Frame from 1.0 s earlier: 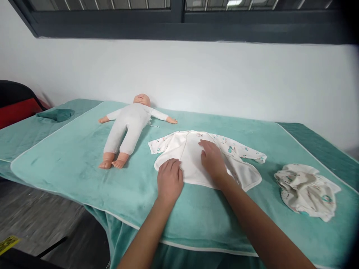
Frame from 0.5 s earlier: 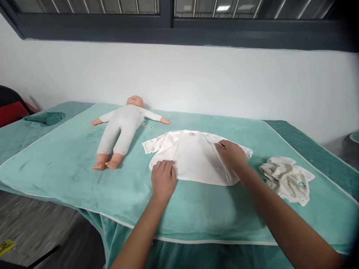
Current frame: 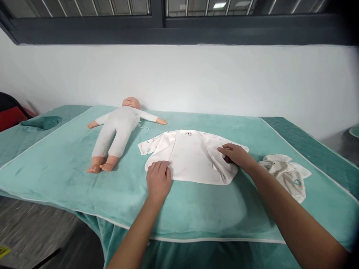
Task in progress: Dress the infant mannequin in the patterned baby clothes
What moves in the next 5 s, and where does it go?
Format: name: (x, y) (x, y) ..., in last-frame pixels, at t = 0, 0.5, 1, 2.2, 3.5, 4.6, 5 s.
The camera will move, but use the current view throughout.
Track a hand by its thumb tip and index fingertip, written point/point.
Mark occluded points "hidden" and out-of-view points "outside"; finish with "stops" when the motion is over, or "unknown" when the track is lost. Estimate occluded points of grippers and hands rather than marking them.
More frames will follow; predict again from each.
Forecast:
left hand: (165, 167)/(170, 165) (165, 167)/(170, 165) (164, 167)/(170, 165) (164, 166)/(169, 164) (232, 178)/(229, 177) (235, 179)/(231, 182) (234, 178)/(231, 178)
right hand: (218, 148)/(221, 153) (218, 161)/(227, 165) (234, 163)/(236, 165) (225, 145)/(222, 139) (210, 138)/(212, 139) (211, 134)/(213, 137) (210, 133)/(213, 138)

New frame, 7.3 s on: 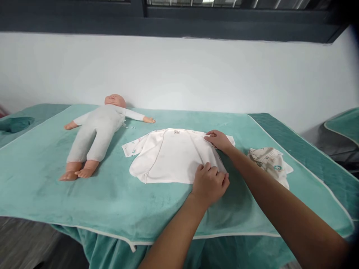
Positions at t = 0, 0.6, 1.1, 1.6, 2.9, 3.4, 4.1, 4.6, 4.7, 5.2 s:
infant mannequin: (102, 125) (102, 125) (102, 125) (102, 125) (96, 128) (165, 141) (179, 154) (186, 156) (190, 157) (194, 157)
patterned baby shirt: (177, 156) (174, 157) (160, 160) (159, 160) (192, 165) (192, 165) (192, 165) (192, 165) (156, 165) (158, 165)
left hand: (226, 175)/(220, 179) (221, 177)/(218, 187) (152, 172)/(153, 167) (148, 176)/(151, 179) (85, 134)/(96, 132) (152, 153)/(152, 141) (172, 164)/(166, 154) (166, 160)/(167, 154) (163, 156)/(163, 150) (140, 142)/(142, 145)
right hand: (206, 137)/(207, 135) (186, 144)/(187, 134) (158, 138)/(158, 134) (158, 134)/(160, 131) unknown

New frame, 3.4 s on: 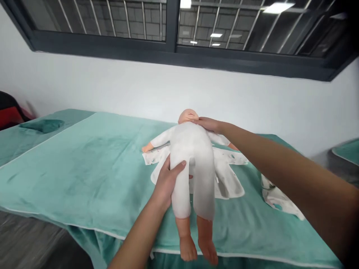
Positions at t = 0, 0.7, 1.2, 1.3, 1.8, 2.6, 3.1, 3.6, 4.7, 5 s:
infant mannequin: (191, 152) (200, 165) (206, 168) (211, 169) (212, 170) (210, 166) (208, 163) (200, 163) stops
patterned baby shirt: (222, 173) (222, 173) (222, 173) (186, 172) (184, 173) (184, 172) (183, 170) (177, 162) (192, 154) (193, 159)
left hand: (185, 161)/(180, 151) (198, 174)/(188, 164) (190, 169)/(189, 164) (185, 165)/(184, 160) (162, 150)/(163, 153) (172, 152)/(170, 148) (177, 153)/(177, 158) (191, 136)/(192, 141) (199, 174)/(197, 182) (211, 182)/(208, 189)
right hand: (190, 121)/(190, 124) (181, 140)/(181, 135) (174, 149)/(175, 146) (178, 147)/(179, 145) (182, 151)/(185, 149) (222, 143)/(219, 144) (225, 153)/(226, 149) (219, 161)/(217, 146) stops

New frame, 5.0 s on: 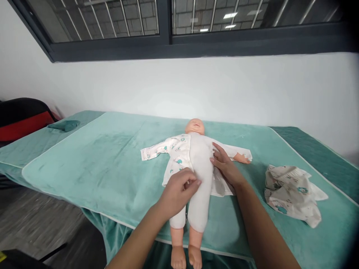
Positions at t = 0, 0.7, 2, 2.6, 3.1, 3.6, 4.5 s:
infant mannequin: (194, 159) (194, 159) (194, 159) (194, 159) (193, 159) (193, 159) (180, 147)
patterned baby shirt: (180, 155) (180, 158) (179, 159) (179, 159) (177, 158) (176, 149) (223, 165)
left hand: (195, 178)/(192, 186) (165, 179)/(168, 179) (151, 151)/(152, 145) (149, 149)/(149, 145) (151, 143)/(151, 141) (224, 151)/(228, 150) (209, 148)/(206, 141)
right hand: (212, 157)/(212, 143) (212, 158)/(212, 144) (218, 155)/(218, 151) (236, 148)/(233, 152) (244, 147)/(240, 147) (231, 147)/(228, 145) (252, 145)/(251, 148)

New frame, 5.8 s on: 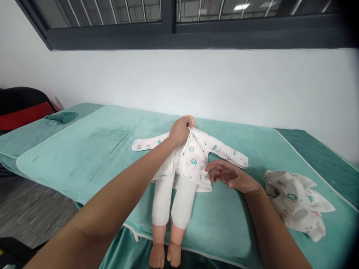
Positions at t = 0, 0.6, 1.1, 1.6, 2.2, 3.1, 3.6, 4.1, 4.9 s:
infant mannequin: (180, 158) (180, 158) (180, 158) (180, 158) (180, 158) (179, 161) (179, 151) (179, 145) (179, 145)
patterned baby shirt: (194, 157) (176, 156) (168, 159) (164, 156) (167, 157) (178, 160) (181, 148) (182, 142) (182, 142)
left hand: (188, 129)/(191, 128) (169, 175)/(167, 163) (169, 181)/(174, 181) (172, 175)/(175, 179) (177, 185)/(179, 187) (163, 154)/(163, 149) (169, 141)/(169, 136) (154, 132)/(161, 132) (152, 134)/(158, 133)
right hand: (231, 186)/(212, 164) (198, 190)/(198, 175) (204, 195)/(204, 194) (174, 132)/(179, 132) (184, 133)/(185, 130) (207, 163)/(206, 165) (200, 147)/(198, 143) (218, 138)/(206, 137) (225, 142)/(221, 140)

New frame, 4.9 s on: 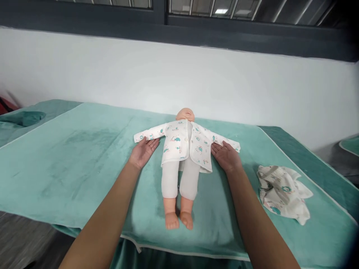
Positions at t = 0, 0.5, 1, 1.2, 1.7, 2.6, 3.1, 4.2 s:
patterned baby pants: (283, 192) (283, 192) (285, 211) (265, 235) outside outside outside outside
left hand: (148, 137)/(154, 135) (154, 165)/(157, 157) (187, 225)/(191, 204) (193, 218)/(197, 199) outside/(183, 228) outside outside/(185, 263) (189, 262)/(194, 254)
right hand: (222, 142)/(218, 140) (249, 185)/(246, 174) (259, 188)/(265, 194) (251, 227)/(257, 230) outside/(203, 260) (185, 229)/(195, 228) (186, 208)/(183, 204) outside

